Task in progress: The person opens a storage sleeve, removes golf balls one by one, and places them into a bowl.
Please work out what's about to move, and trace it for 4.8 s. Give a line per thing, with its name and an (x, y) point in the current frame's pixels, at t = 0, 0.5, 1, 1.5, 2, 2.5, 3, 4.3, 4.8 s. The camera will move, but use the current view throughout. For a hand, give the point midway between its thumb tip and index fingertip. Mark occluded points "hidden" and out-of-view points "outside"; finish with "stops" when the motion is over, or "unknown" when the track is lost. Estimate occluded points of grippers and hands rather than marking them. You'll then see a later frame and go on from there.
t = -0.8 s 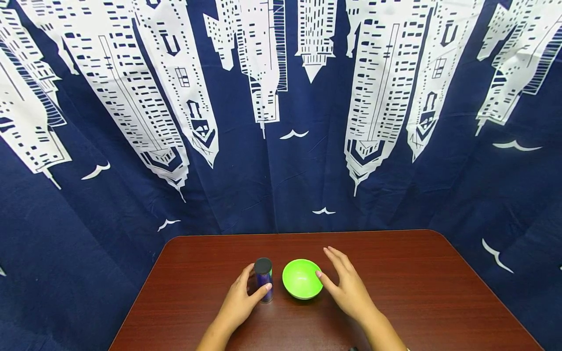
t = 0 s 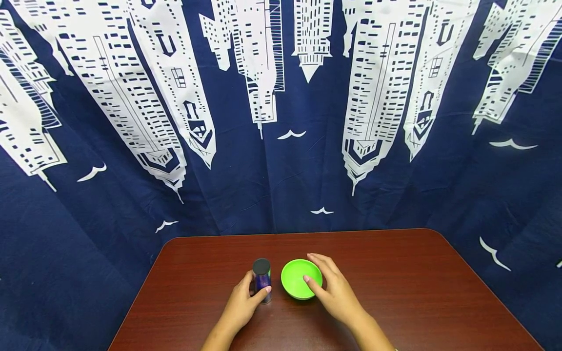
clear plastic storage sleeve: (263, 282) (267, 282) (270, 282) (274, 286) (275, 289) (276, 291) (275, 288) (266, 278) (267, 276)
black round sleeve cap: (261, 266) (270, 268) (281, 272) (288, 281) (291, 286) (293, 286) (295, 282) (328, 262) (334, 272)
blue golf ball: (263, 278) (268, 278) (273, 279) (278, 284) (282, 288) (284, 290) (282, 285) (272, 271) (273, 270)
left hand: (273, 279) (277, 278) (280, 281) (283, 286) (283, 290) (285, 292) (284, 289) (277, 276) (277, 276)
right hand: (311, 266) (302, 270) (295, 272) (290, 278) (293, 286) (295, 287) (296, 283) (333, 262) (338, 270)

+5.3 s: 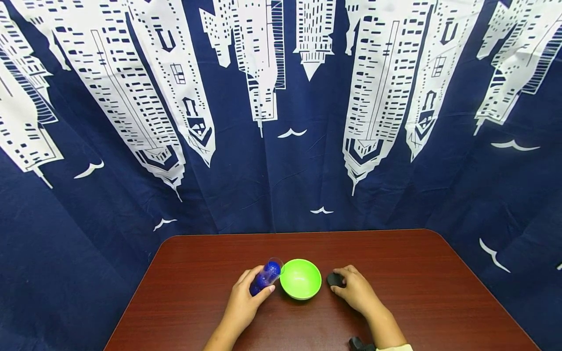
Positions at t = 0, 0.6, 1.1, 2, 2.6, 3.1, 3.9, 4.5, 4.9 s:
blue golf ball: (272, 270) (272, 270) (272, 271) (274, 271) (280, 274) (283, 278) (289, 280) (290, 278) (293, 273)
blue golf ball: (255, 288) (255, 288) (254, 288) (254, 286) (258, 282) (256, 275) (257, 274) (256, 274) (251, 275)
right hand: (339, 280) (337, 282) (336, 267) (314, 264) (301, 271) (296, 277) (296, 278) (297, 276) (299, 272)

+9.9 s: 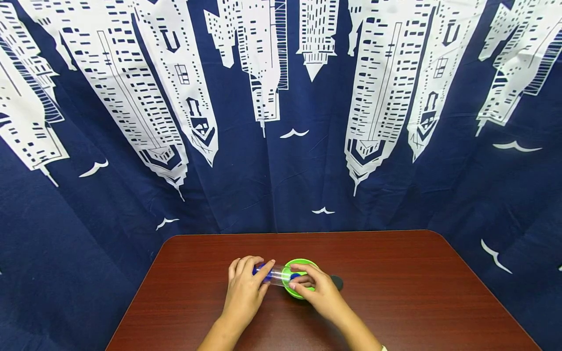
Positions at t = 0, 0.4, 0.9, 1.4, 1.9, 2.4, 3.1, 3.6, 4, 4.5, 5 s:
blue golf ball: (266, 274) (278, 277) (291, 279) (292, 277) (294, 273) (300, 267) (306, 271) (307, 276) stops
blue golf ball: (256, 271) (261, 271) (276, 277) (275, 276) (253, 274) (255, 277) stops
right hand: (296, 275) (296, 276) (296, 277) (297, 276) (299, 271) (304, 266) (310, 270) (311, 275) stops

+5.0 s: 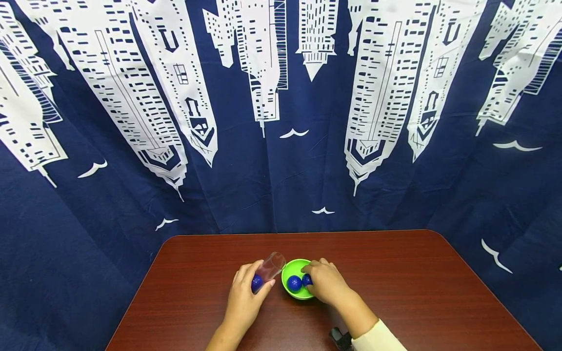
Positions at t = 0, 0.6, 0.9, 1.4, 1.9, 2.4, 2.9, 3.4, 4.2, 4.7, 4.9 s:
blue golf ball: (256, 283) (256, 282) (256, 282) (255, 281) (255, 280) (253, 271) (256, 270) (284, 277) (297, 274) (303, 273) (304, 275)
right hand: (311, 279) (307, 272) (306, 270) (303, 270) (299, 272) (297, 275) (296, 276) (297, 277) (301, 273) (305, 272) (306, 274)

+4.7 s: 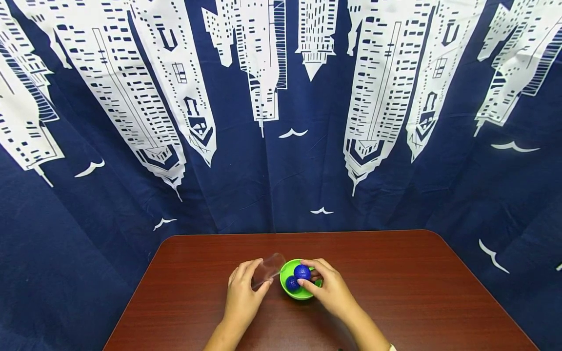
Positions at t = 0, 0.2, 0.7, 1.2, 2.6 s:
blue golf ball: (302, 273) (302, 275) (302, 281) (301, 287) (298, 288)
right hand: (304, 272) (305, 274) (304, 280) stops

